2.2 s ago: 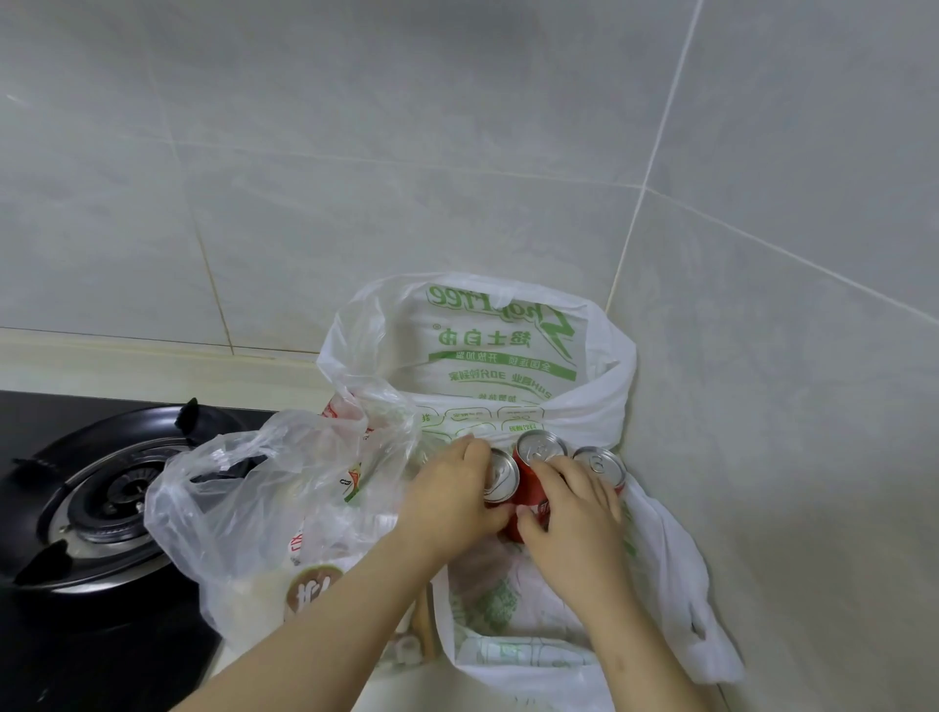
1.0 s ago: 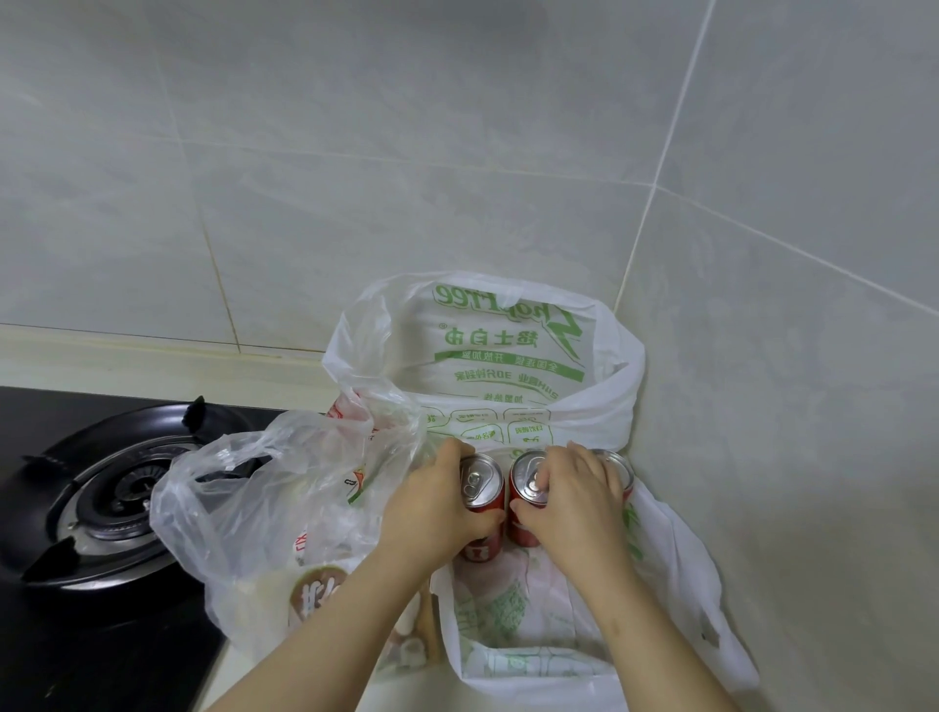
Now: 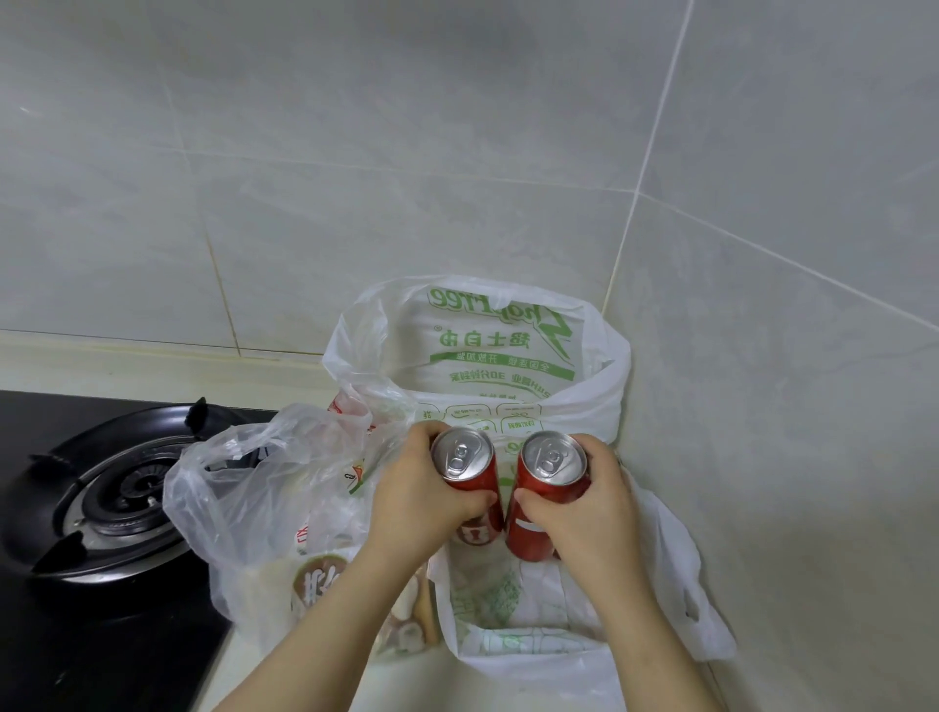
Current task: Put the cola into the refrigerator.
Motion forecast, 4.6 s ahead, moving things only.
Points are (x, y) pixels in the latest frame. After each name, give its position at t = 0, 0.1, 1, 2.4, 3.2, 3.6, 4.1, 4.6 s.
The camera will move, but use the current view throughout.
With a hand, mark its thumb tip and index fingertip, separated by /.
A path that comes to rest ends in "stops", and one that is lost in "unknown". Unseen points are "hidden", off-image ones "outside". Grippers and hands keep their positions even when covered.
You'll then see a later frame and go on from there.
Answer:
red cola can: (469, 484) (465, 481) (185, 689) hidden hidden hidden hidden hidden
red cola can: (544, 495) (547, 495) (298, 658) hidden hidden hidden hidden hidden
left hand: (490, 497)/(457, 431) (488, 490)/(452, 423) (242, 672)/(159, 594) unknown
right hand: (514, 493)/(548, 441) (512, 489)/(555, 435) (242, 676)/(301, 548) unknown

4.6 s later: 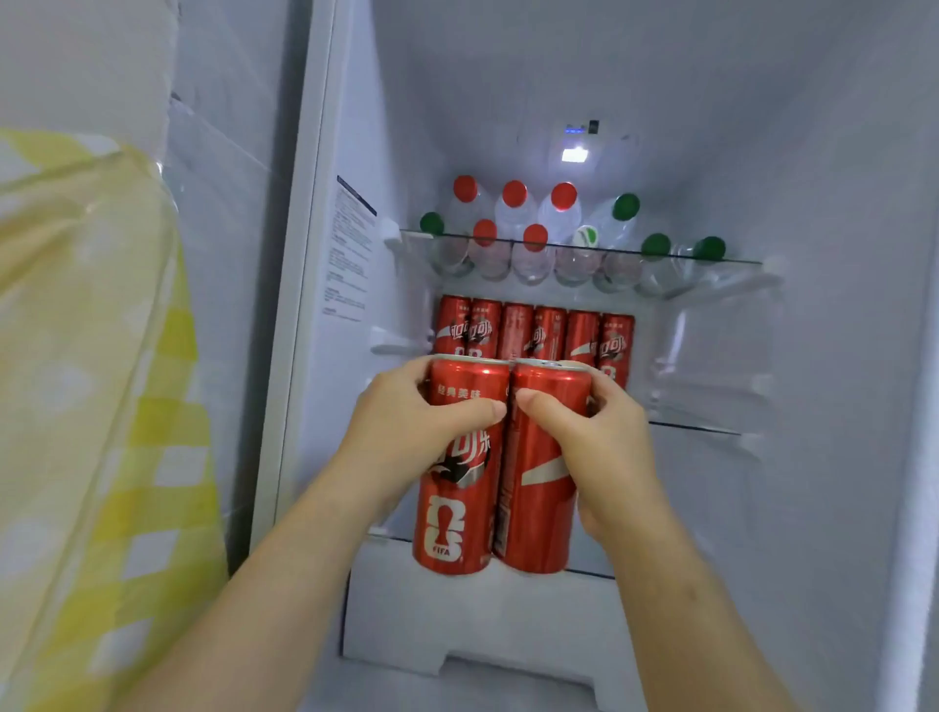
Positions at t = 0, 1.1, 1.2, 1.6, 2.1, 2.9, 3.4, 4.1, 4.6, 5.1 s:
red cola can: (461, 465) (458, 328) (458, 328) (458, 328) (456, 328) (449, 331) stops
red cola can: (541, 467) (511, 332) (511, 332) (508, 332) (504, 334) (488, 336) (485, 336) stops
left hand: (505, 411)/(489, 379) (491, 290)/(475, 283) (491, 289)/(474, 284) (488, 299)/(448, 268) (476, 332)/(447, 306) (468, 338)/(438, 317) (460, 337)/(433, 315) (456, 368)/(464, 343) (459, 367)/(460, 343) (448, 359)/(449, 343)
right hand: (513, 393)/(528, 370) (492, 280)/(509, 276) (492, 281)/(508, 278) (489, 288)/(514, 279) (489, 327)/(512, 313) (471, 331)/(495, 329) (470, 333)/(503, 323) (473, 366)/(476, 361) (469, 363)/(468, 356) (464, 365)/(465, 355)

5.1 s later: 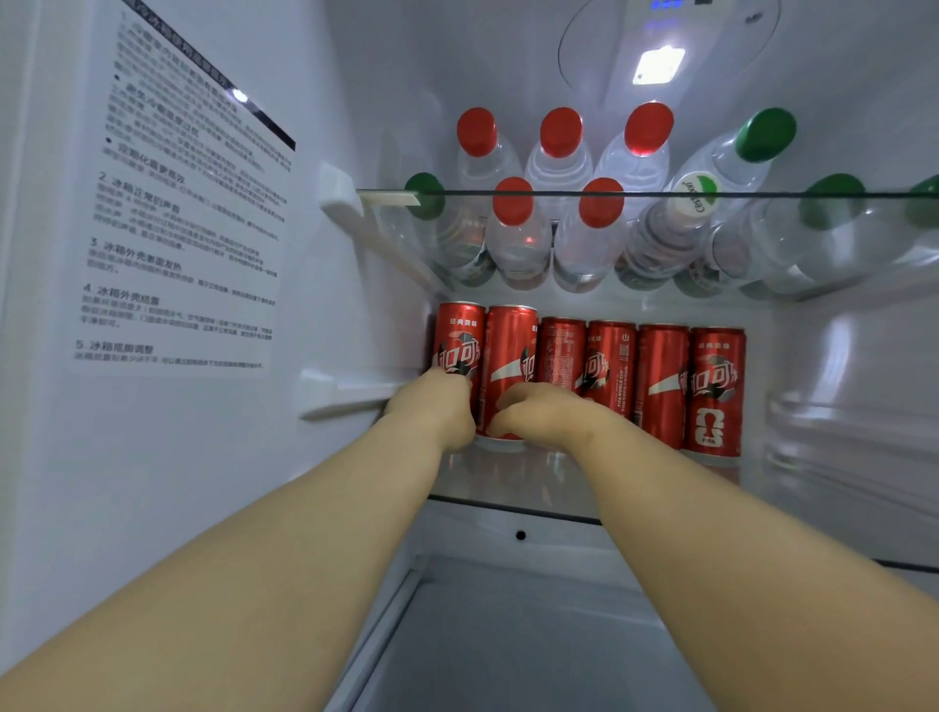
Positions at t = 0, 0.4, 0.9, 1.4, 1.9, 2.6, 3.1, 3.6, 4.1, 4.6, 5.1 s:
left hand: (464, 413)/(464, 386) (473, 408)/(467, 386) (432, 488)/(424, 458) outside outside unknown
right hand: (489, 425)/(489, 406) (500, 413)/(509, 382) (479, 461)/(488, 418) outside outside unknown

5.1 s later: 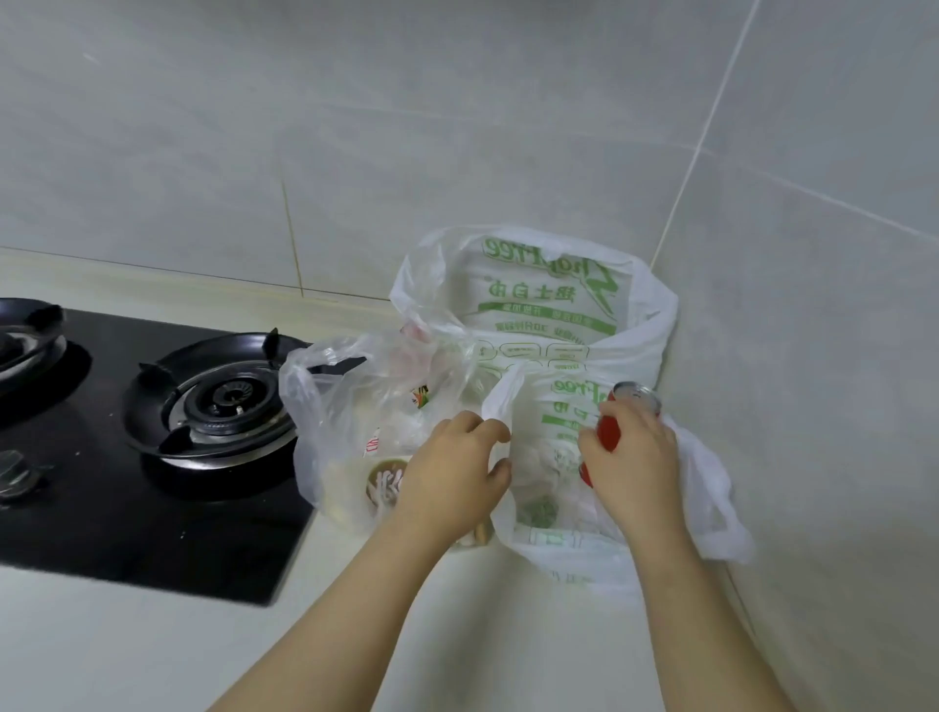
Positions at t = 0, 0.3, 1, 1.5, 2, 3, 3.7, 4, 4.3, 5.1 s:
red cola can: (615, 432) (612, 433) (588, 428) (459, 383) (35, 520) hidden hidden hidden hidden hidden
left hand: (506, 444)/(508, 418) (513, 427)/(514, 401) (490, 420)/(495, 395) (410, 435)/(391, 349) outside unknown
right hand: (589, 431)/(598, 410) (595, 429)/(626, 389) (581, 419)/(611, 376) (456, 349)/(503, 296) outside unknown

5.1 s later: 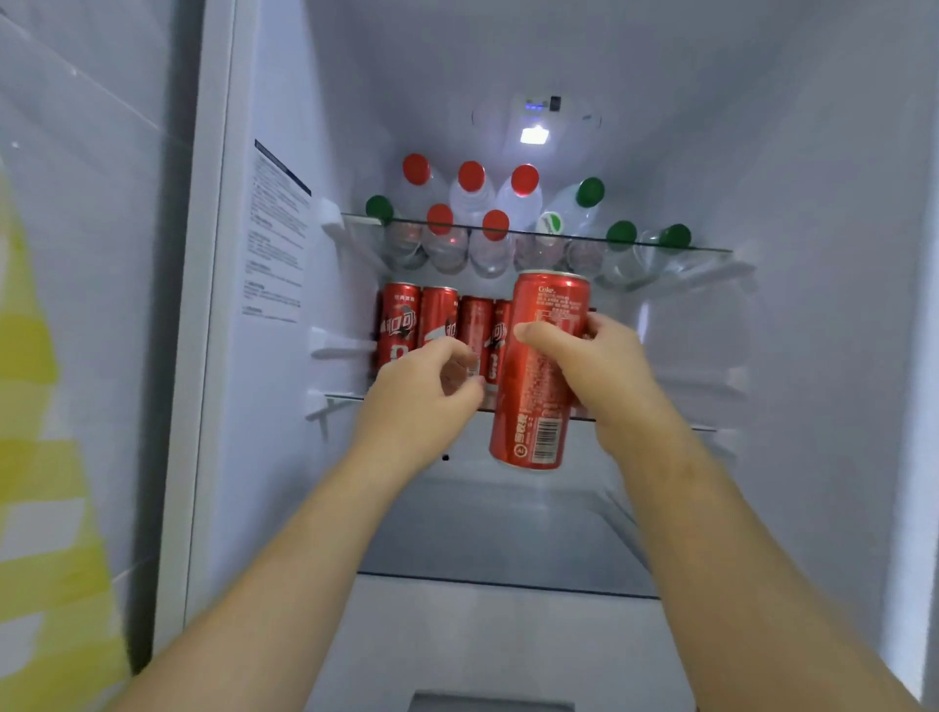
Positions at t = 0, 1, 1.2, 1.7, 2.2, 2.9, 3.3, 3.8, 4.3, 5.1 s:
red cola can: (538, 370) (496, 334) (494, 335) (482, 338) (474, 338) (470, 335) (467, 334) (467, 334) (467, 334) hidden
left hand: (478, 373)/(482, 361) (453, 333)/(452, 329) (450, 336)/(448, 331) (449, 327)/(448, 319) (438, 340)/(439, 316) (435, 357)/(446, 327) (435, 343)/(432, 332) (466, 378)/(463, 359) (541, 549)/(539, 522) unknown
right hand: (510, 328)/(526, 317) (480, 330)/(498, 314) (478, 336)/(494, 317) (466, 340)/(484, 329) (459, 342)/(484, 327) (464, 359)/(465, 337) (459, 341)/(465, 318) (488, 386)/(496, 348) (555, 571)/(575, 530) unknown

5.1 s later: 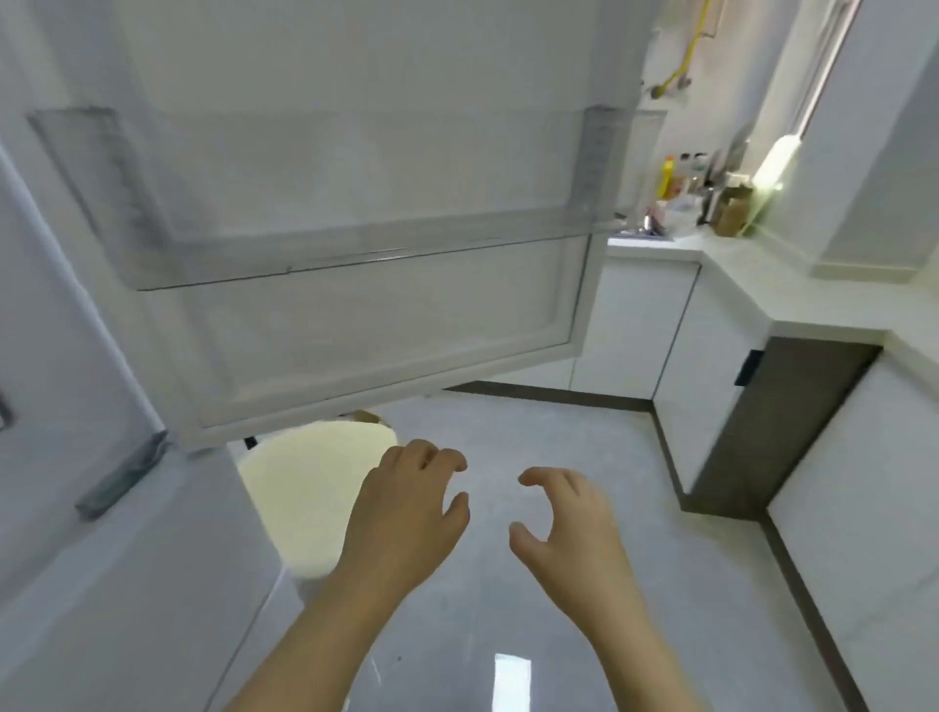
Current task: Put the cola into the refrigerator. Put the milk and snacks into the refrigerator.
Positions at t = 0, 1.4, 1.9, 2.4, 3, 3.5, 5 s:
left hand: (473, 468)/(477, 431) outside outside outside outside outside outside
right hand: (510, 508)/(513, 458) outside outside unknown

